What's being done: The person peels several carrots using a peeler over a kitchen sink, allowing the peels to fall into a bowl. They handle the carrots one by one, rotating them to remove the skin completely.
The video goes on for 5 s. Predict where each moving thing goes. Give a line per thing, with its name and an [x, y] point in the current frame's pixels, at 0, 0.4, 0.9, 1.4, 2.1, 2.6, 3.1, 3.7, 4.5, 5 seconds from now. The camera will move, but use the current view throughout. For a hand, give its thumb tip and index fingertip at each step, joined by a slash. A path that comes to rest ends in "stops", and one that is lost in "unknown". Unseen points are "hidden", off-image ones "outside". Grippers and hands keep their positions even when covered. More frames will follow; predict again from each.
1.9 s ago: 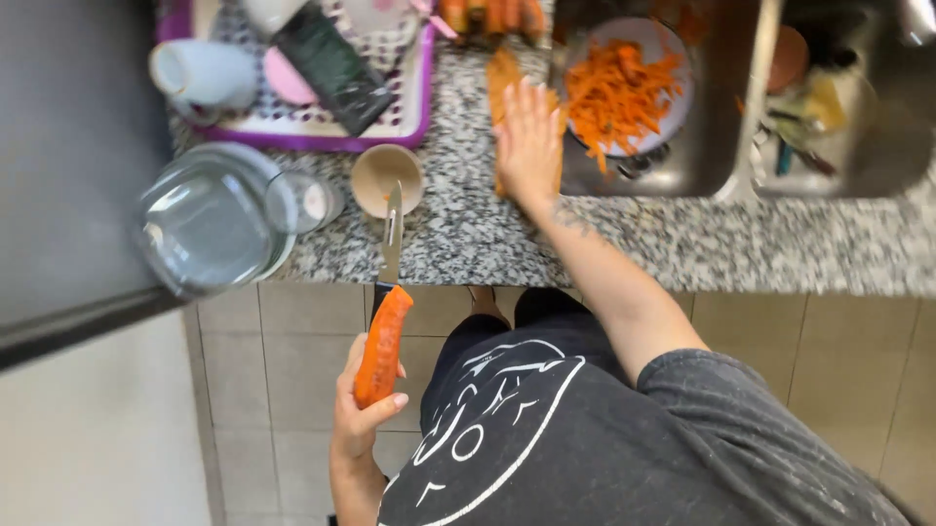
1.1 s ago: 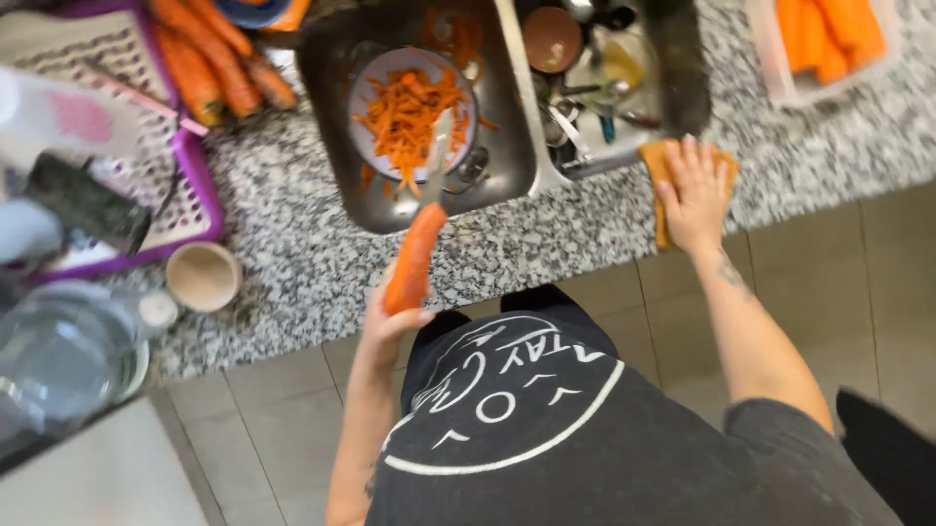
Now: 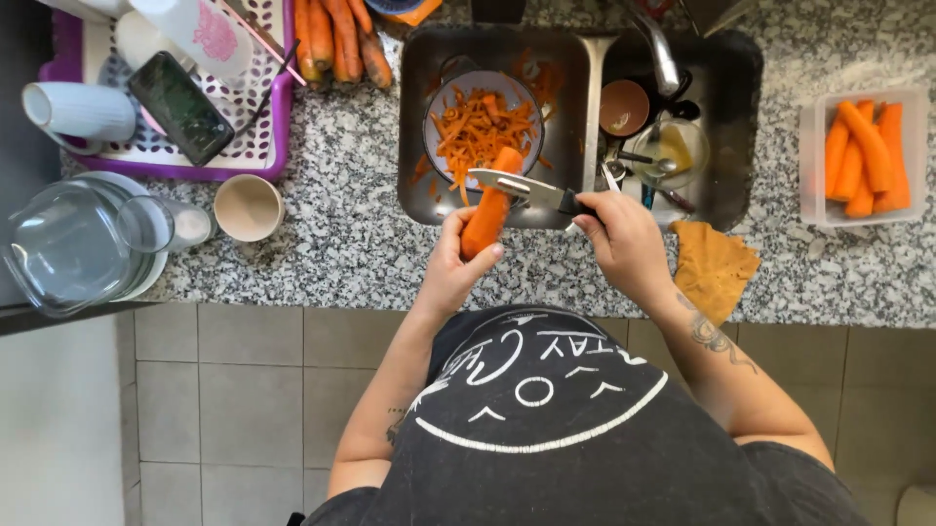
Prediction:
large orange carrot: [491, 205] [479, 184] [466, 199] [438, 196] [435, 145] [452, 155] [450, 156] [442, 151] [435, 140] [438, 162]
black-handled knife-style peeler: [544, 194] [549, 166] [498, 197] [500, 184] [532, 81] [525, 106] [503, 133] [478, 171] [536, 98] [540, 119]
left hand: [501, 251]/[485, 216] [488, 227]/[470, 200] [480, 228]/[460, 213] [472, 232]/[442, 204] [461, 191]/[441, 167] [469, 198]/[451, 173] [469, 197]/[451, 174] [462, 193]/[449, 171] [448, 169]/[439, 162] [447, 187]/[445, 183]
right hand: [575, 218]/[576, 202] [575, 176]/[571, 168] [534, 210]/[516, 182] [529, 199]/[512, 171] [551, 102]/[543, 82] [537, 121]/[527, 103] [519, 145]/[503, 124] [503, 185]/[488, 159] [549, 129]/[545, 104] [551, 140]/[547, 119]

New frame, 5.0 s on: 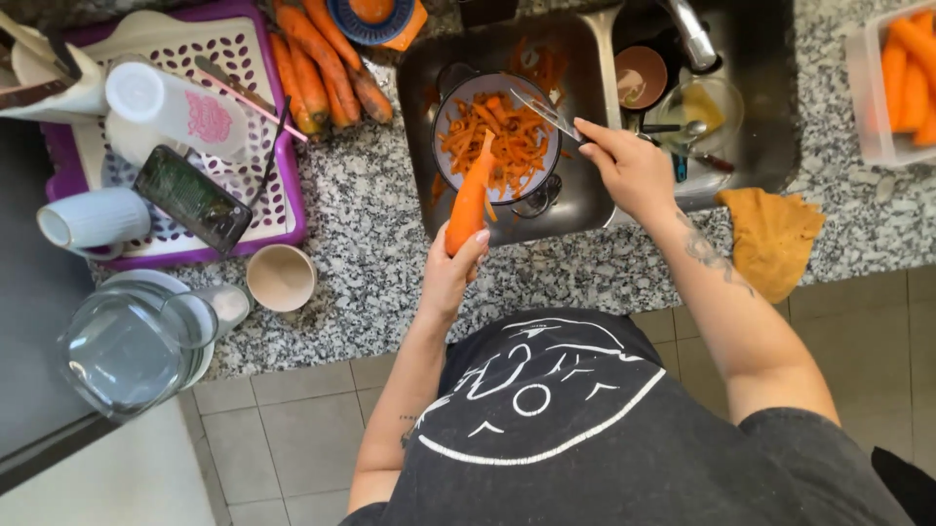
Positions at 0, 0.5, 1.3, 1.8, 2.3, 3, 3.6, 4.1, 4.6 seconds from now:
large orange carrot: [469, 202] [474, 188] [495, 188] [479, 185] [470, 190] [462, 195] [458, 211] [472, 203] [442, 205]
black-handled knife-style peeler: [565, 126] [515, 187] [530, 144] [501, 215] [533, 157] [553, 118] [554, 128] [564, 122] [544, 168]
left hand: [488, 229]/[481, 219] [489, 228]/[485, 205] [512, 235]/[496, 212] [497, 236]/[479, 213] [493, 229]/[476, 211] [483, 226]/[479, 211] [470, 234]/[474, 222] [487, 245]/[479, 211] [430, 189]/[443, 175]
right hand: [582, 146]/[572, 124] [545, 200]/[526, 176] [533, 149]/[517, 134] [539, 216]/[511, 198] [566, 179]/[550, 154] [573, 141]/[563, 115] [570, 150]/[560, 124] [566, 139]/[559, 109] [553, 166]/[539, 157]

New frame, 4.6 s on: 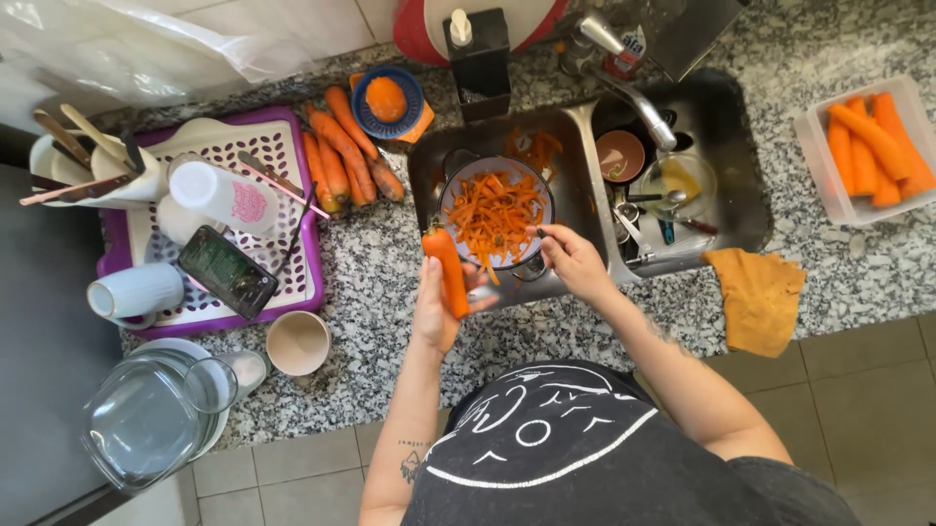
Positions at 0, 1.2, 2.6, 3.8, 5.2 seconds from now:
large orange carrot: [448, 272] [475, 275] [478, 279] [468, 287] [469, 278]
black-handled knife-style peeler: [538, 238] [526, 211] [540, 209] [520, 241] [533, 208]
left hand: [437, 257]/[448, 246] [490, 282]/[485, 266] [491, 281]/[485, 275] [492, 289]/[484, 287] [479, 288]/[475, 281]

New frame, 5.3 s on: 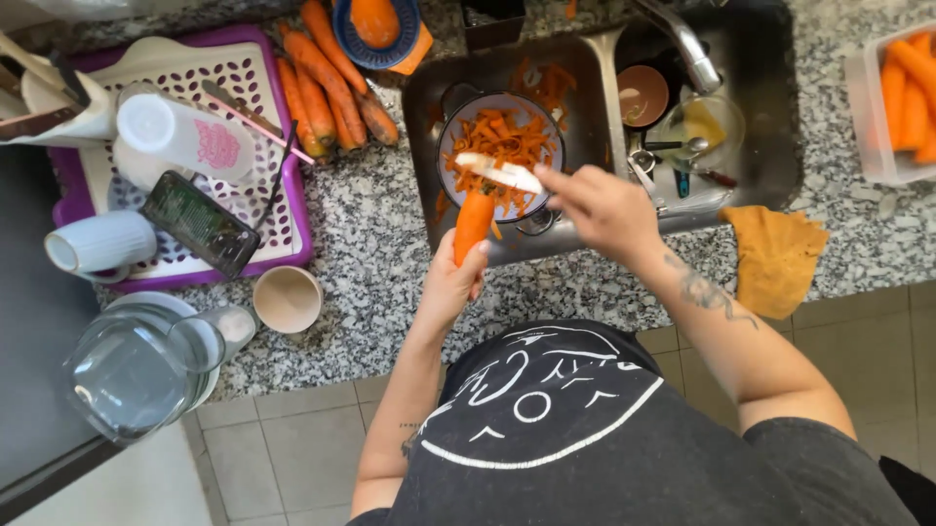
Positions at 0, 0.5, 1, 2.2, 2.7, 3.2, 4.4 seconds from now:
black-handled knife-style peeler: [526, 180] [516, 205] [552, 157] [526, 177] [515, 204] [550, 154] [529, 198]
left hand: [486, 241]/[482, 230] [491, 239]/[480, 225] [483, 246]/[472, 236] [487, 243]/[480, 227] [475, 233]/[477, 218] [480, 239]/[482, 222] [459, 225]/[495, 238]
right hand: [549, 196]/[535, 171] [535, 224]/[522, 200] [571, 174]/[559, 151] [550, 195]/[536, 172] [538, 222]/[525, 194] [560, 179]/[549, 155] [557, 194]/[543, 174]

